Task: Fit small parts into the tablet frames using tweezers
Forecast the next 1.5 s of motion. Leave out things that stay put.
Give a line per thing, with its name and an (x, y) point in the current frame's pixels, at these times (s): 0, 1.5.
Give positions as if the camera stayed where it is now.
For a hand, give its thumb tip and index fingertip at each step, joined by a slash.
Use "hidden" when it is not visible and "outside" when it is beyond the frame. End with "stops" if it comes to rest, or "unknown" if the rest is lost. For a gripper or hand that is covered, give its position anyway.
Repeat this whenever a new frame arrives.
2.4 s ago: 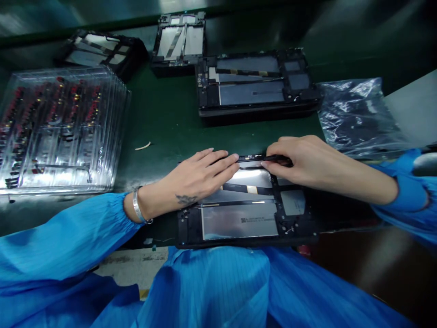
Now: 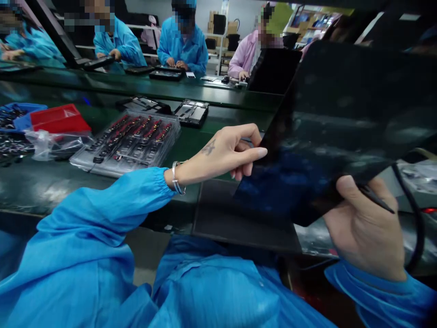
black tablet frame with screen: (341, 132) (312, 144)
left hand: (281, 151)/(255, 153) (258, 165)/(250, 158)
right hand: (334, 173)/(340, 163) (300, 206)/(296, 180)

